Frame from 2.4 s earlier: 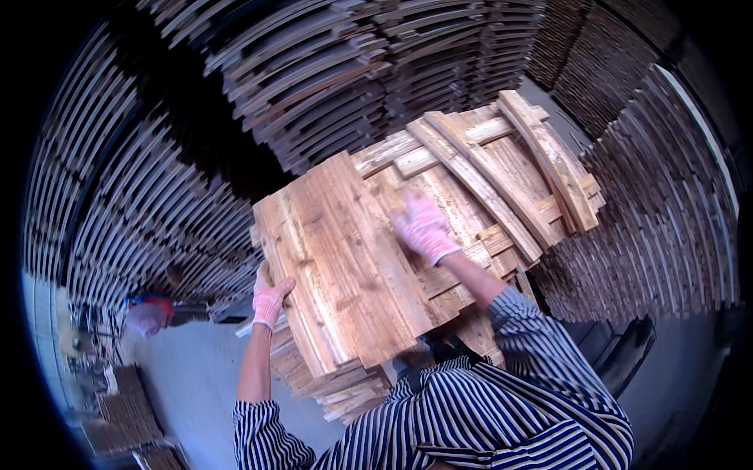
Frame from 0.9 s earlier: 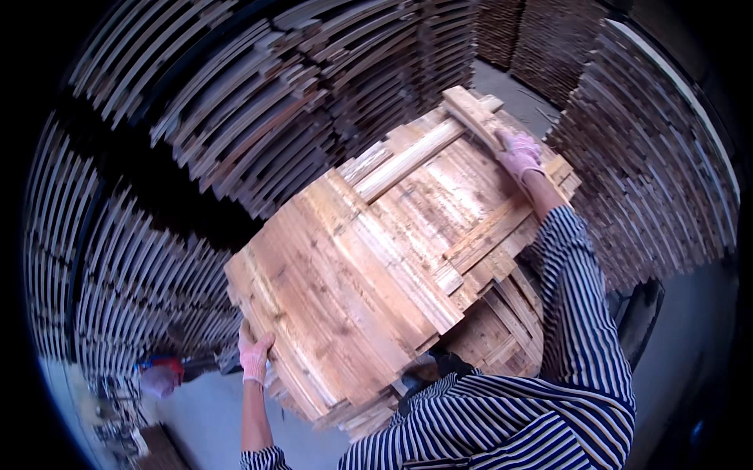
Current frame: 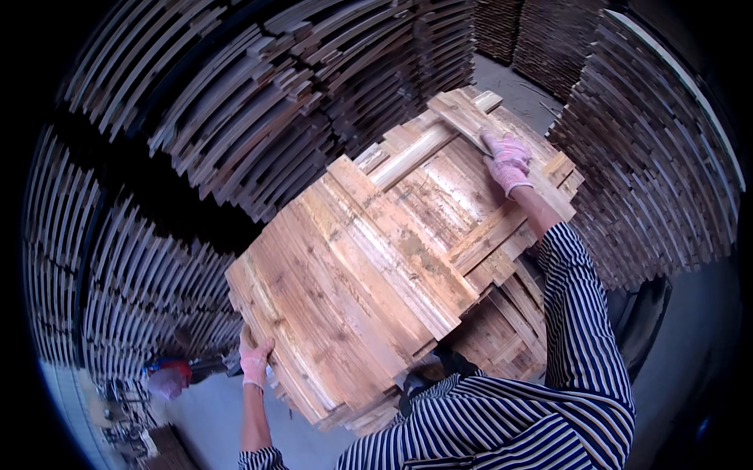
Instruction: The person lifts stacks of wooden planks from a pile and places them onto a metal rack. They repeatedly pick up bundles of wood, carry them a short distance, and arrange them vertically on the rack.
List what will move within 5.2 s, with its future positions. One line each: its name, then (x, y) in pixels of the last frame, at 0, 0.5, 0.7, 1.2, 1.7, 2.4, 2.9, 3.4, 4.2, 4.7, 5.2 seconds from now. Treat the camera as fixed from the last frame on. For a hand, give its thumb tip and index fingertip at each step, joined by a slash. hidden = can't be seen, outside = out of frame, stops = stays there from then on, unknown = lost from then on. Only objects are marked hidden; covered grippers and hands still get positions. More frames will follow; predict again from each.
flat light wooden plank: (500, 149) (432, 217) (432, 217) (432, 217) (432, 217) (432, 217) hidden hidden hidden hidden hidden
slim tan wooden plank: (518, 150) (507, 153) (506, 154) (454, 201) (453, 191) (455, 192) hidden hidden hidden hidden hidden
left hand: (271, 340)/(248, 323) (274, 338)/(251, 323) (277, 336)/(255, 321) (274, 333)/(258, 326) (266, 318)/(277, 320) (407, 359)/(397, 369) (467, 340)/(449, 339) (457, 302)/(455, 297) (421, 420)/(416, 425) (379, 413)/(382, 413) (380, 399)/(369, 400)
right hand: (486, 158)/(486, 137) (477, 153)/(481, 128) (490, 163)/(493, 138) (436, 195)/(436, 173) (440, 189)/(445, 168) (438, 186)/(445, 164) (438, 182)/(443, 161) (433, 173)/(441, 151) (379, 429)/(362, 417) (359, 396)/(342, 384) (378, 403)/(365, 400)

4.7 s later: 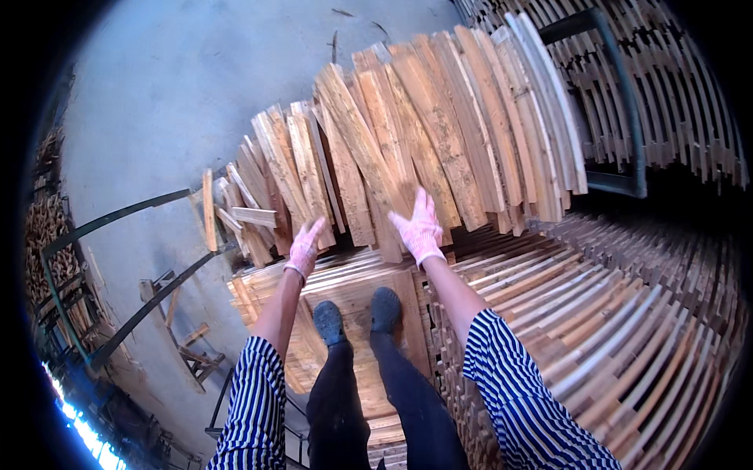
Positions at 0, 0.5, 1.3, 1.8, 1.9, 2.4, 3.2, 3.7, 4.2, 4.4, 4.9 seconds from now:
bundle of wooden planks: (359, 164) (349, 164) (359, 180) (350, 209) (352, 246) (411, 445) hidden hidden outside outside outside
left hand: (325, 226)/(317, 218) (339, 208)/(349, 194) (334, 197)/(354, 204) (333, 231)/(339, 230) (336, 268)/(343, 270) outside/(349, 436) unknown
right hand: (387, 215)/(424, 185) (351, 238)/(367, 214) (392, 205)/(411, 205) (364, 224)/(381, 225) (367, 268)/(371, 263) outside/(404, 451) unknown

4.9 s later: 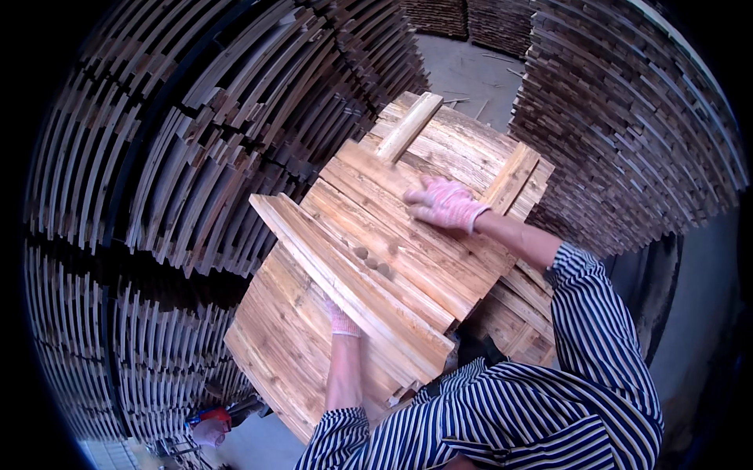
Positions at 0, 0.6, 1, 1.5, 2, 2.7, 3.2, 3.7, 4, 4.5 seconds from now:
bundle of wooden planks: (351, 286) (366, 251) (368, 262) (371, 268) (393, 228) (403, 212) hidden hidden hidden hidden
tan wooden plank: (424, 202) (445, 189) stops
light wooden plank: hidden hidden (407, 242) (432, 190) (450, 173) stops
orange-tan wooden plank: hidden hidden hidden (409, 238) (455, 153) (464, 152) stops
knotty tan wooden plank: hidden hidden hidden hidden hidden hidden (428, 148) (480, 126) stops
left hand: (327, 277)/(363, 259) (331, 256)/(356, 234) (336, 253)/(359, 237) (336, 255)/(355, 234) (370, 209)/(395, 191) (370, 194)/(401, 190) (438, 181)/(418, 172) (457, 221)/(426, 181) (480, 193)/(455, 159) (489, 172)/(473, 139)
right hand: (412, 214)/(413, 198) (378, 267)/(377, 211) (387, 252)/(385, 216) (412, 203)/(420, 183) (440, 160)/(436, 149) (470, 145)/(463, 131) (417, 163)/(420, 140) (481, 131)/(472, 117) (577, 167)/(572, 166) (558, 203)/(545, 202)

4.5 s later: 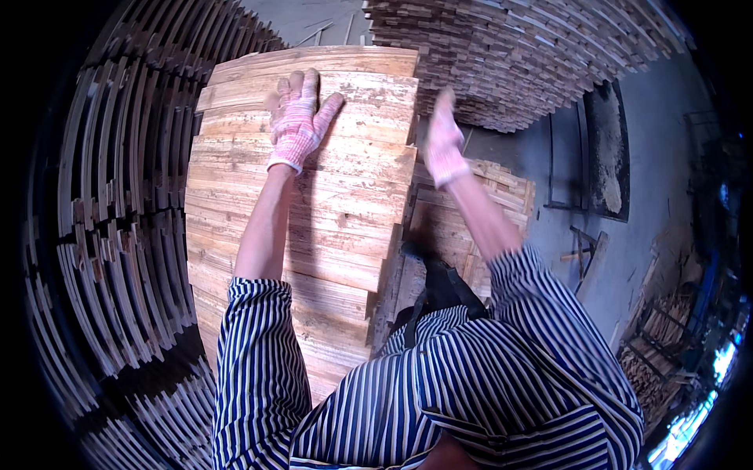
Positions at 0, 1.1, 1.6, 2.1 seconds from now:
left hand: (341, 99)/(309, 71) (300, 109)/(270, 91) (497, 196)/(512, 156) (454, 205)/(454, 218)
right hand: (446, 95)/(434, 97) (412, 241)/(431, 237) (470, 231)/(489, 226) (479, 198)/(484, 182)

